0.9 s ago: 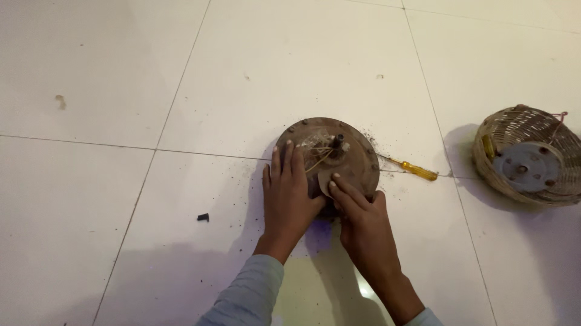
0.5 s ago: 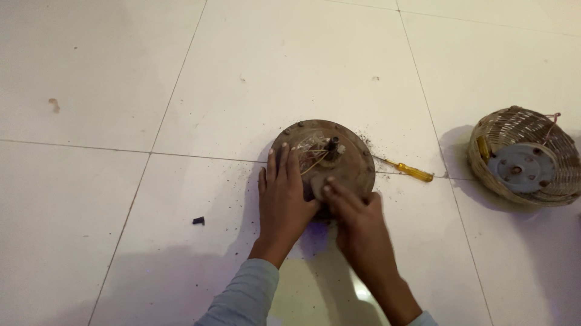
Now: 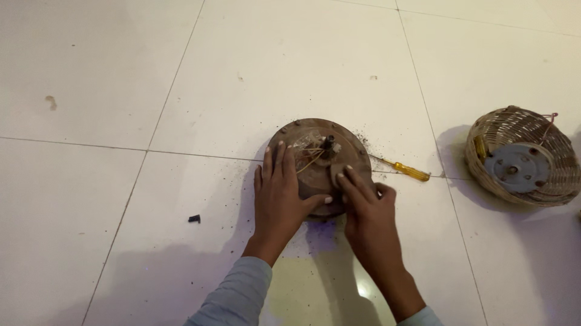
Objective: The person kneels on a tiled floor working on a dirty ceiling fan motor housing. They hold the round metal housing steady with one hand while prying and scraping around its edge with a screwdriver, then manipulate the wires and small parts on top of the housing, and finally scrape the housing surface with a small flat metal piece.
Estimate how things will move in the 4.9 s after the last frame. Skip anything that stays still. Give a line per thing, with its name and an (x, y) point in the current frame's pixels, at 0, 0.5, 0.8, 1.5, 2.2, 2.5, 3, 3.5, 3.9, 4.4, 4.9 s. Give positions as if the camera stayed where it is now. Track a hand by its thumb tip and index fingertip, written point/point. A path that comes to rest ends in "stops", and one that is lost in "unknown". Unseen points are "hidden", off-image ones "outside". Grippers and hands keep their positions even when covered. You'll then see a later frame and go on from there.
small flat brown scraping piece: (344, 177) (330, 181) (347, 176) (330, 182) (323, 186) (323, 184) (323, 189) (347, 175) (368, 176) (358, 192) (375, 160)
left hand: (330, 201)/(288, 147) (321, 199)/(287, 148) (326, 200)/(287, 150) (321, 197)/(287, 146) (319, 191)/(287, 144) (322, 194)/(287, 144) (323, 189)/(287, 143) (325, 199)/(286, 145) (327, 196)/(286, 144) (290, 157)/(282, 138) (295, 172)/(284, 163)
right hand: (350, 204)/(340, 175) (335, 206)/(325, 183) (344, 202)/(333, 178) (333, 206)/(326, 181) (342, 211)/(326, 184) (342, 214)/(328, 184) (340, 205)/(327, 182) (346, 203)/(335, 181) (363, 198)/(357, 177) (352, 198)/(359, 182) (374, 175)/(371, 163)

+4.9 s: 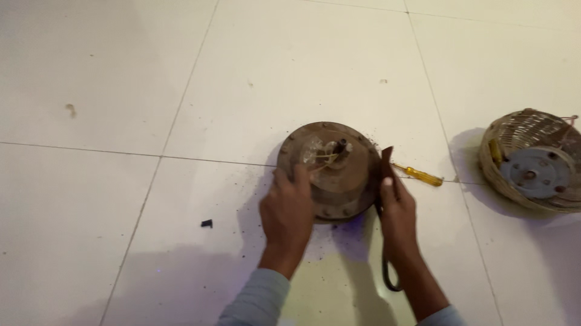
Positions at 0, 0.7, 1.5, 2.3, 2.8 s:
small flat brown scraping piece: (387, 165) (370, 176) (371, 178) (356, 181) (371, 176)
left hand: (306, 177)/(295, 168) (297, 171)/(295, 146) (295, 172)/(309, 145) (302, 174)/(308, 148) (295, 170)/(308, 146)
right hand: (386, 180)/(382, 168) (354, 208)/(346, 180) (363, 209)/(356, 183) (354, 205)/(346, 180) (369, 203)/(366, 178)

